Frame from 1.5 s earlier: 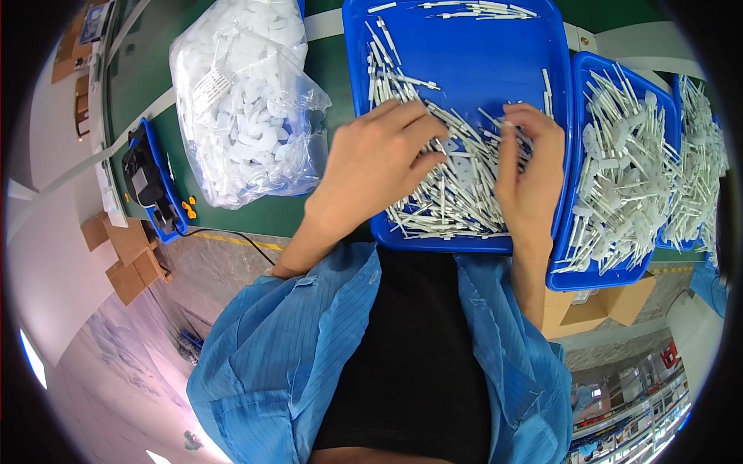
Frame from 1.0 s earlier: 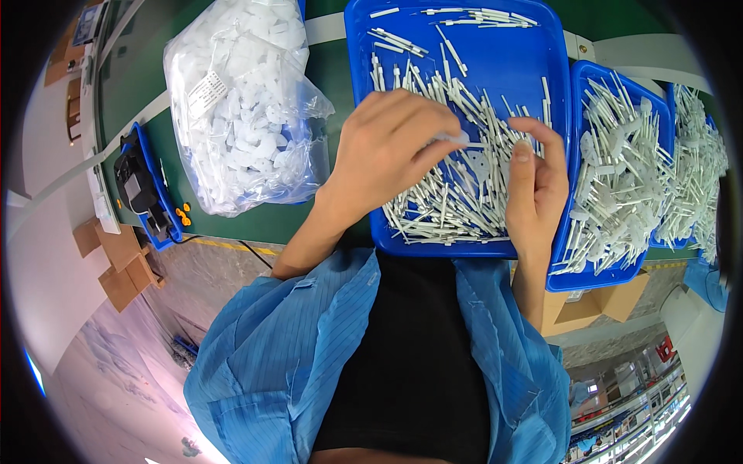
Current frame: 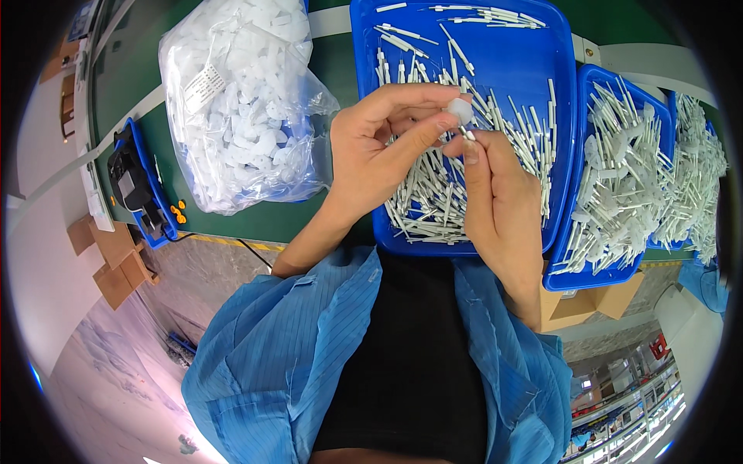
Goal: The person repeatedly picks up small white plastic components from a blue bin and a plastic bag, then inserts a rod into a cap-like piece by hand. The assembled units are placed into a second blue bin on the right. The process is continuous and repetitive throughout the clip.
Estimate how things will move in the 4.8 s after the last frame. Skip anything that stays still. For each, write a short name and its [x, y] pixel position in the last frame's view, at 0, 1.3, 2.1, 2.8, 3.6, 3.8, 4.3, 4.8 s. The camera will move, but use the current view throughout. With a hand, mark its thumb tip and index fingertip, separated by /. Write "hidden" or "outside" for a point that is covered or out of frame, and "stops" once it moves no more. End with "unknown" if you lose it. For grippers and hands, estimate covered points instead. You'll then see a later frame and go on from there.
translucent white curved plastic cap: [459, 111] [458, 111] [461, 113] [468, 119] [465, 160] [480, 149] [464, 150] [456, 145]
thin white rod with wire tip: [469, 136] [474, 145] [488, 158] [483, 142] [473, 174] [482, 170] hidden hidden
left hand: [440, 119]/[448, 93] [439, 122]/[440, 96] [445, 129]/[443, 99] [447, 133]/[448, 104] [452, 165]/[450, 141] [453, 173]/[458, 129] [454, 167]/[458, 141] [438, 150]/[445, 122]
right hand: [467, 152]/[465, 146] [463, 160]/[468, 157] [472, 166]/[477, 159] [471, 152]/[477, 147] [451, 177]/[457, 170] [457, 169]/[462, 161] [463, 172]/[465, 150] [494, 103]/[494, 100]

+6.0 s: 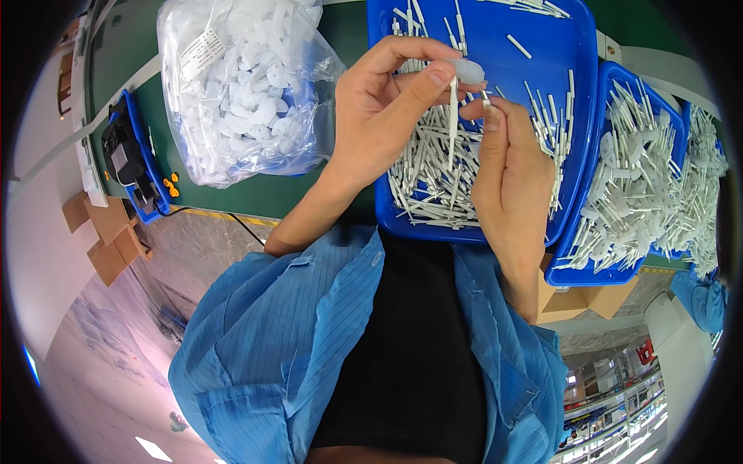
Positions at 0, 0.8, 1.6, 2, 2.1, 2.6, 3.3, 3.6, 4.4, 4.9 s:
translucent white curved plastic cap: [463, 71] [468, 96] [477, 128] [486, 123] [480, 126] [432, 55] [461, 76] [468, 90] [430, 61] [434, 78]
thin white rod with wire tip: [453, 122] [462, 150] hidden hidden hidden [419, 114] [430, 136] [434, 145] [378, 127] [366, 155]
thin white rod with wire tip: [488, 106] [483, 114] hidden hidden hidden [440, 105] [456, 134] [457, 146] [389, 121] [379, 146]
thin white rod with wire tip: hidden hidden hidden hidden hidden hidden [484, 108] [475, 114] [501, 94] [478, 133]
left hand: [441, 72]/[455, 57] [459, 119]/[453, 85] [474, 156]/[479, 115] [459, 137]/[465, 122] [462, 139]/[461, 131] [408, 68]/[414, 44] [439, 85]/[447, 58] [439, 89]/[448, 62] [373, 61]/[416, 43] [382, 74]/[415, 47]
right hand: [485, 114]/[481, 104] [476, 121]/[469, 122] [467, 147]/[472, 132] [479, 124]/[474, 121] [484, 120]/[473, 127] [474, 109]/[473, 91] [485, 121]/[475, 129] [477, 132]/[468, 144] [491, 104]/[496, 94] [467, 140]/[458, 124]

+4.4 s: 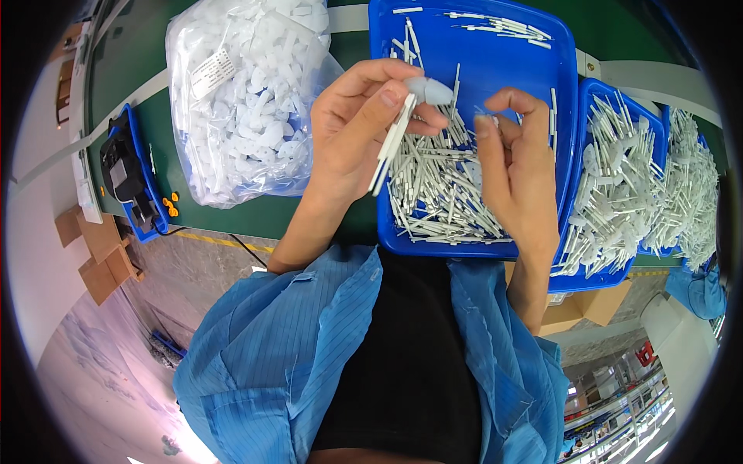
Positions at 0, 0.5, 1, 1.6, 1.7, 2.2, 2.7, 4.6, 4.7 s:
translucent white curved plastic cap: [430, 90] [435, 107] [455, 98] [458, 125] [462, 129] [470, 144] [478, 146] hidden hidden
thin white rod with wire tip: [384, 151] [377, 175] [429, 153] hidden hidden hidden hidden hidden hidden
thin white rod with wire tip: [394, 145] [388, 167] [447, 150] [451, 179] [449, 180] hidden hidden hidden hidden
thin white rod with wire tip: [490, 117] [471, 154] [478, 134] [474, 139] [477, 143] [491, 157] hidden hidden hidden
translucent white curved plastic cap: hidden hidden hidden hidden hidden hidden hidden [474, 179] [475, 141]
left hand: [381, 91]/[417, 74] [391, 102]/[418, 79] [429, 101]/[439, 77] [448, 137]/[448, 113] [450, 140]/[452, 113] [465, 167]/[465, 114] [467, 163]/[473, 124] [469, 177]/[480, 160] [461, 156]/[474, 137]
right hand: [482, 126]/[486, 118] [462, 161]/[453, 146] [469, 147]/[473, 141] [469, 155]/[462, 157] [465, 160]/[458, 160] [472, 159]/[476, 151] [482, 161]/[482, 148] [551, 195]/[549, 184] [481, 170]/[490, 164]

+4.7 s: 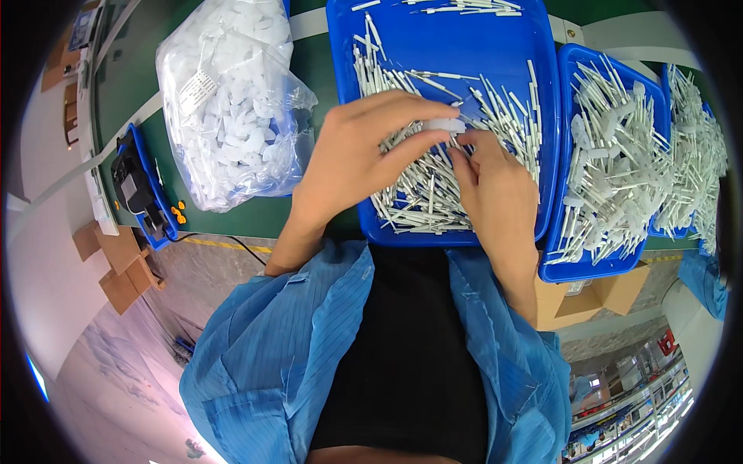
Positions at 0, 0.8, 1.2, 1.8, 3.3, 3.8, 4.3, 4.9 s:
translucent white curved plastic cap: [445, 125] [431, 100] [430, 101] [434, 132] [428, 121] [416, 101] [418, 100] [421, 106]
thin white rod with wire tip: hidden [458, 125] [444, 126] [446, 144] [422, 176] [403, 144] [406, 149] [411, 156]
thin white rod with wire tip: hidden hidden hidden hidden [494, 105] [508, 136] [438, 130] [440, 133]
left hand: [433, 143]/[443, 121] [413, 104]/[430, 84] [417, 121]/[413, 97] [407, 134]/[409, 122] [419, 139]/[413, 105] [387, 99]/[404, 84] [393, 101]/[402, 83] [398, 107]/[410, 93]
right hand: [463, 155]/[472, 149] [459, 139]/[459, 123] [438, 139]/[438, 132] [431, 157]/[432, 153] [500, 112]/[508, 109] [495, 147]/[515, 134] [432, 145]/[435, 134] [431, 148]/[436, 156]

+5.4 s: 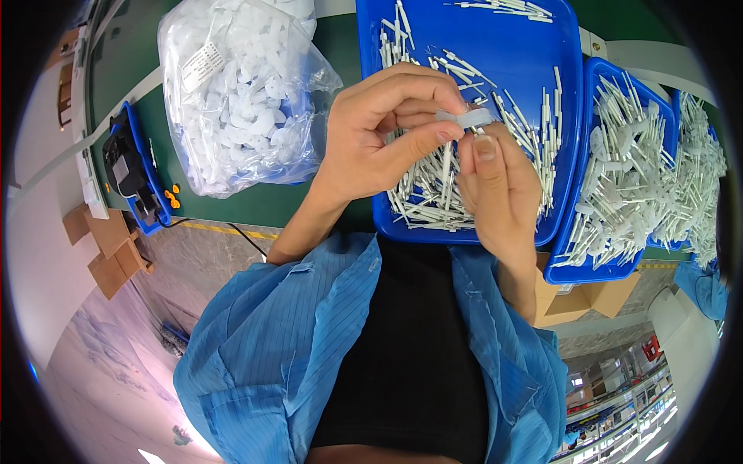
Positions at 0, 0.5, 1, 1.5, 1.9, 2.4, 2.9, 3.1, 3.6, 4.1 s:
translucent white curved plastic cap: [468, 118] [479, 145] [477, 128] [476, 134] [489, 151] [461, 91] [464, 89] [467, 98] [464, 122] [478, 149]
thin white rod with wire tip: [447, 168] hidden hidden hidden hidden [449, 155] [443, 148] [448, 157] hidden hidden
thin white rod with wire tip: [479, 132] hidden hidden hidden hidden [467, 145] [462, 139] [467, 151] [464, 174] hidden
thin white rod with wire tip: hidden hidden hidden hidden hidden [506, 115] [489, 124] [485, 126] [481, 133] [485, 160]
left hand: [450, 131]/[453, 104] [469, 163]/[478, 123] [463, 152]/[468, 112] [474, 159]/[475, 116] [476, 173]/[476, 150] [441, 98]/[448, 74] [442, 95]/[451, 75] [447, 106]/[456, 83] [457, 144]/[458, 109] [457, 166]/[456, 132]
right hand: [464, 146]/[461, 157] [471, 156]/[476, 149] [475, 152]/[471, 139] [474, 158]/[472, 140] [484, 158]/[480, 159] [502, 119]/[511, 109] [479, 133]/[486, 123] [477, 138]/[482, 138] [475, 146]/[470, 149] [461, 155]/[471, 143]

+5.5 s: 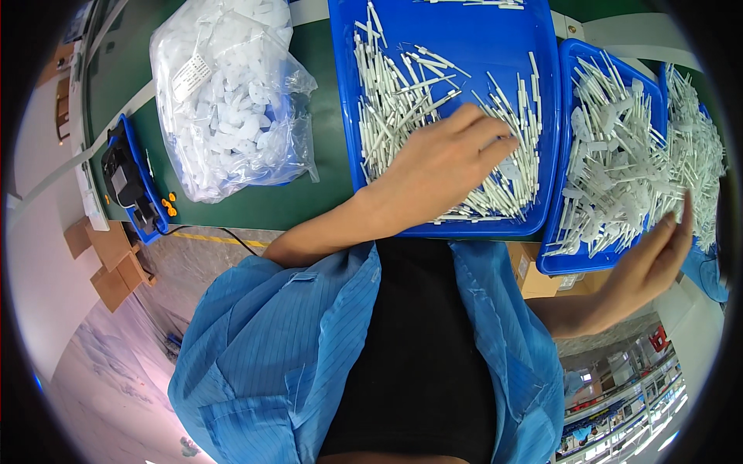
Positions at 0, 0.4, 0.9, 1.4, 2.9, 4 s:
translucent white curved plastic cap: [509, 169] [449, 87] [435, 97] [423, 76] [440, 102] [451, 141]
thin white rod with wire tip: hidden [488, 100] [478, 116] [439, 105] [477, 145] [454, 161]
left hand: [489, 161]/[511, 138] [443, 104]/[453, 66] [435, 111]/[438, 64] [404, 89]/[405, 58] [418, 114]/[423, 90] [422, 140]/[428, 116]
right hand: [663, 209]/[668, 188] [509, 118]/[516, 113] [454, 116]/[448, 103] [427, 121]/[433, 123] [449, 140]/[453, 139] [420, 154]/[434, 145]

